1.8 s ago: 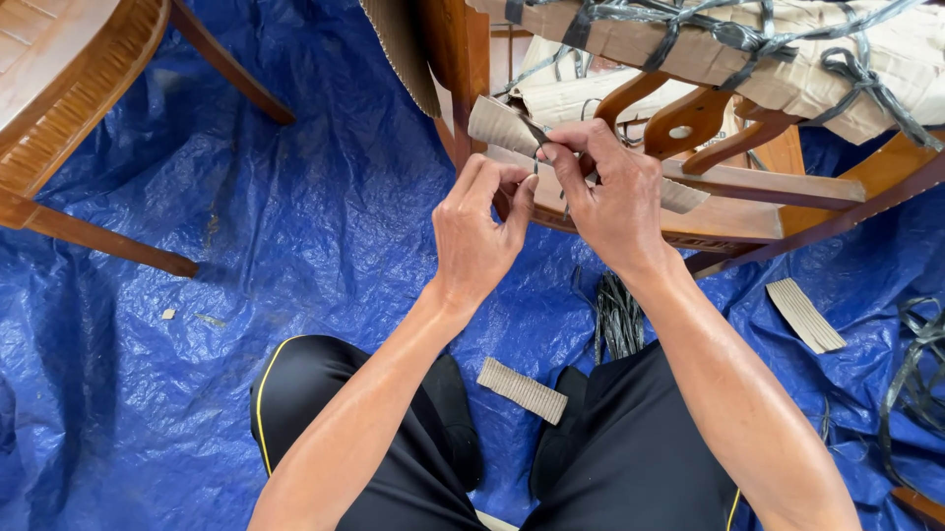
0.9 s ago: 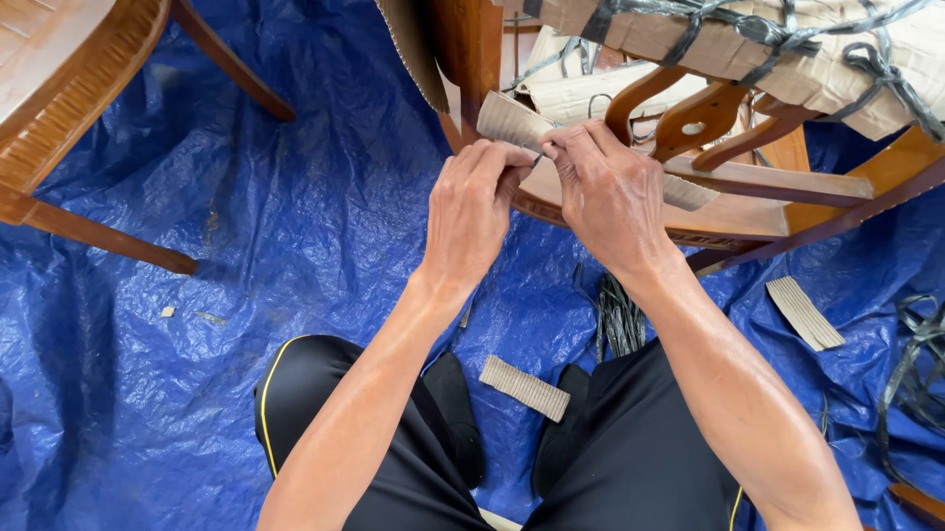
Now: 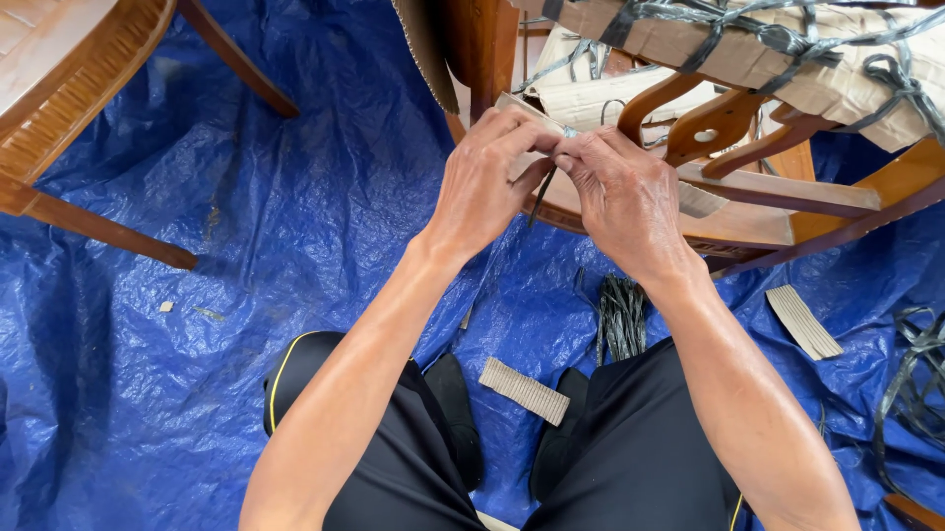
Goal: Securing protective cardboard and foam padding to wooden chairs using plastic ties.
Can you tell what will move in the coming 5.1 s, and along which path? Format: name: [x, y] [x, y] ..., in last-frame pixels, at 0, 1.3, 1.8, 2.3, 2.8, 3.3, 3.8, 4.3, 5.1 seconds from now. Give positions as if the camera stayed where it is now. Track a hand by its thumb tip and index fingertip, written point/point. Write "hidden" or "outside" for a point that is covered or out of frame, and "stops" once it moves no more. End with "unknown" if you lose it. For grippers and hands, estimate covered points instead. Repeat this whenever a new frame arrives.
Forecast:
left hand: [550, 167]/[555, 142] [552, 166]/[543, 153] [555, 155]/[567, 142] [554, 161]/[564, 148] [552, 160]/[549, 143] [538, 153]/[542, 134] [528, 136]/[523, 116] [542, 141]/[542, 133] [572, 141]/[568, 128]
right hand: [562, 157]/[560, 150] [569, 157]/[574, 144] [564, 158]/[572, 145] [568, 161]/[576, 157] [575, 159]/[582, 149] [576, 166]/[589, 162] [580, 177]/[590, 169] [585, 173]/[594, 162] [636, 221]/[642, 223]

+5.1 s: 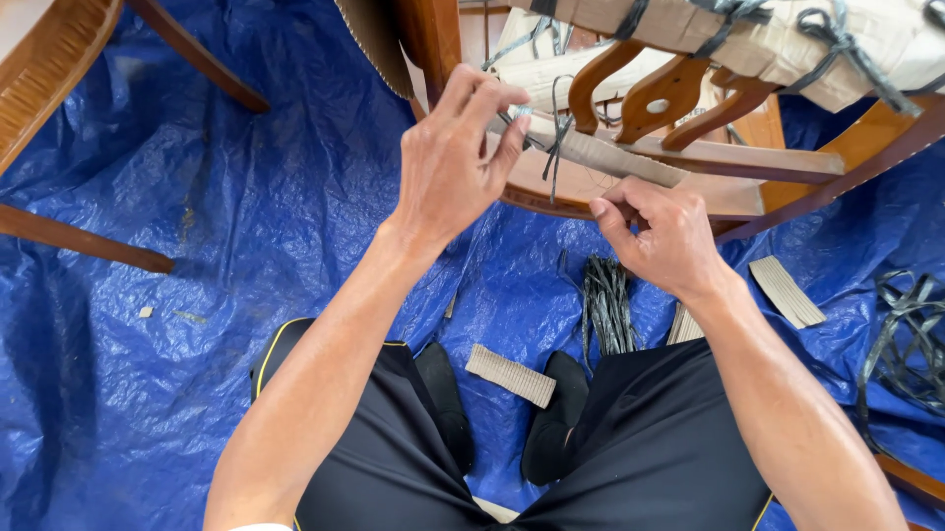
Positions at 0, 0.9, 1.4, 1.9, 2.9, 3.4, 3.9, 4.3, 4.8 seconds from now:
short corrugated cardboard piece: [511, 376] [511, 376] [506, 382] [511, 364] [482, 384] [490, 392] stops
left hand: [526, 117]/[520, 104] [450, 223]/[452, 220] [499, 397]/[513, 359] [510, 384]/[488, 359] [497, 411]/[473, 386] [481, 434]/[461, 398] [378, 467]/[350, 463] [373, 393]/[368, 398] [382, 381]/[376, 387]
right hand: [604, 197]/[611, 199] [667, 190]/[672, 211] [778, 272]/[764, 285] outside [629, 365]/[637, 363] [628, 351]/[632, 353] [609, 344]/[618, 338] [630, 343]/[634, 337] [645, 332]/[649, 332]

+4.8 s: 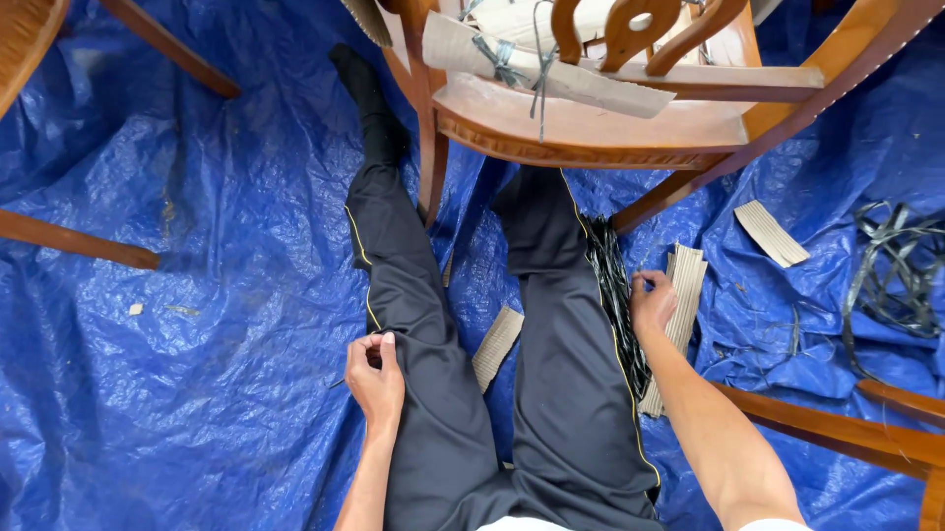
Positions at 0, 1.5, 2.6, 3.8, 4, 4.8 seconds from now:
black plastic tie: [631, 283] [442, 201] [438, 181] [427, 197] [436, 207] [492, 26]
left hand: [387, 335]/[381, 342] [442, 66]/[461, 15] outside [439, 51]/[440, 10] [430, 57]/[444, 9] [447, 46]/[453, 16]
right hand: [637, 275]/[641, 275] [473, 78]/[462, 71] [455, 62]/[468, 85] [465, 59]/[468, 77] [466, 70]/[458, 74] outside

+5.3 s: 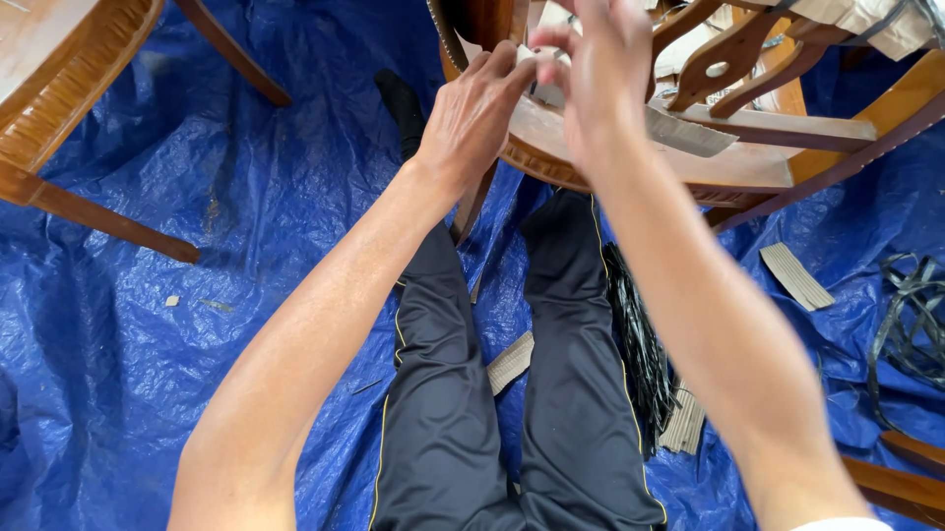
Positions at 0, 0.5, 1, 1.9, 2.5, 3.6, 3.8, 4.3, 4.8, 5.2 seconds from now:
black plastic tie: [537, 71] [522, 84] [518, 103] [523, 89] [519, 88] [516, 55] [520, 71] [526, 74] [518, 82] [533, 67]
left hand: [495, 95]/[543, 47] [508, 106]/[531, 59] [501, 108]/[502, 65] [508, 98]/[494, 109] [489, 90]/[482, 93] [511, 60]/[498, 47] [506, 85]/[497, 73] [524, 80]/[517, 68] [511, 62]/[517, 99] [505, 74]/[514, 90]
right hand: outside [528, 108]/[529, 96] [511, 135]/[489, 150] [537, 130]/[535, 130] [524, 62]/[528, 56] [520, 68]/[533, 72] [520, 59]/[546, 75] [523, 59]/[537, 68] [543, 91]/[527, 72] [563, 62]/[564, 52]

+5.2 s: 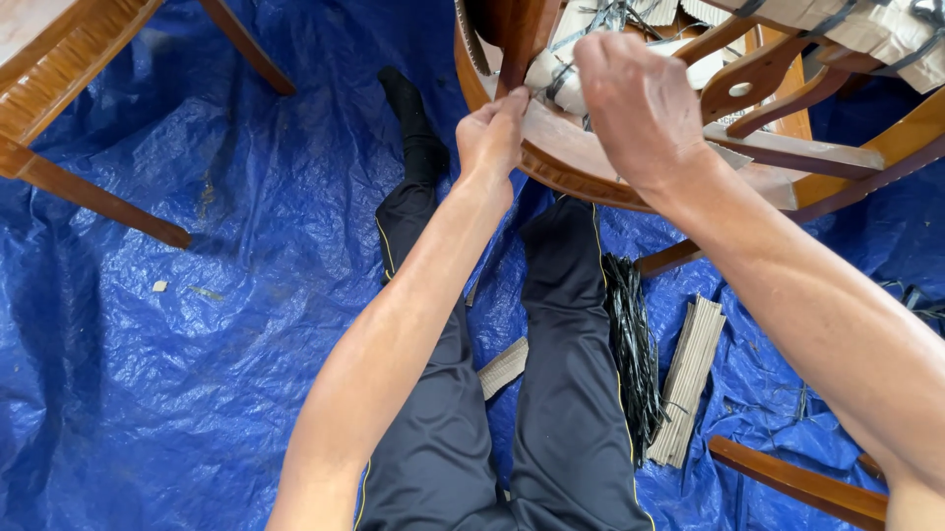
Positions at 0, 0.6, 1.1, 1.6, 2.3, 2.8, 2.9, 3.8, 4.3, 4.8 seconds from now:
black plastic tie: [557, 81] [559, 83] [561, 90] [549, 97] [541, 80] [538, 89] [534, 98] [542, 112] [542, 105] [550, 99]
left hand: [529, 87]/[535, 103] [531, 96]/[528, 104] [535, 102]/[535, 113] [525, 114]/[527, 121] [538, 68]/[531, 64] [522, 112]/[522, 108] [505, 93]/[512, 84] [547, 97]/[536, 86] [539, 92]/[532, 94] [542, 88]/[557, 68]
right hand: [587, 78]/[589, 68] [603, 64]/[602, 18] [565, 84]/[577, 75] [564, 79]/[568, 75] [547, 92]/[546, 80] [542, 73]/[560, 80] [548, 73]/[562, 81] [543, 109]/[553, 89] [557, 95]/[560, 81] [564, 94]/[564, 83]

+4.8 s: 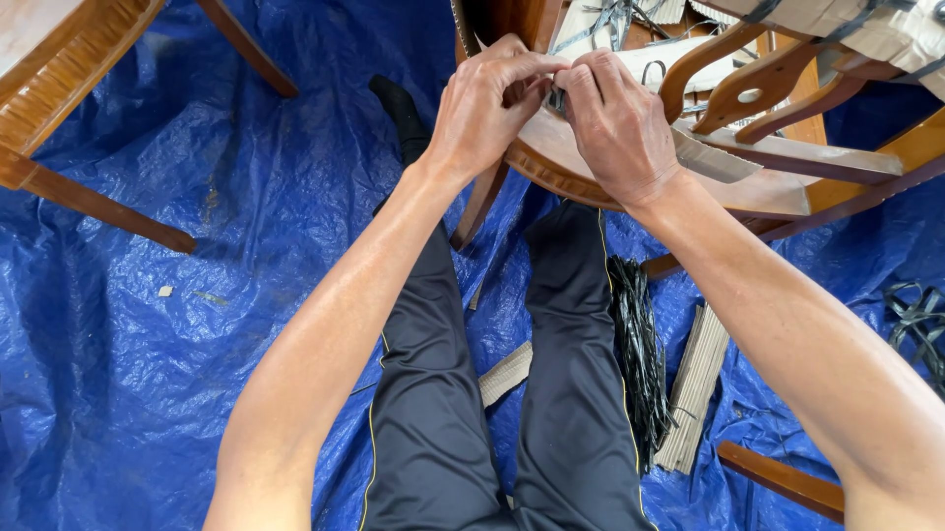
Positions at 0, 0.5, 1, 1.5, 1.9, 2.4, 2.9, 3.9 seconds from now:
left hand: [546, 82]/[561, 61] [549, 88]/[550, 81] [563, 83]/[547, 73] [521, 74]/[521, 69] [539, 78]/[538, 73] [568, 83]/[569, 71] [559, 85]/[562, 77] [453, 302]/[451, 279]
right hand: [569, 88]/[568, 77] [575, 92]/[576, 82] [573, 100]/[577, 90] [574, 102]/[579, 92] [577, 94]/[582, 84] [582, 94]/[587, 89] [588, 89]/[595, 86] [579, 327]/[579, 317]

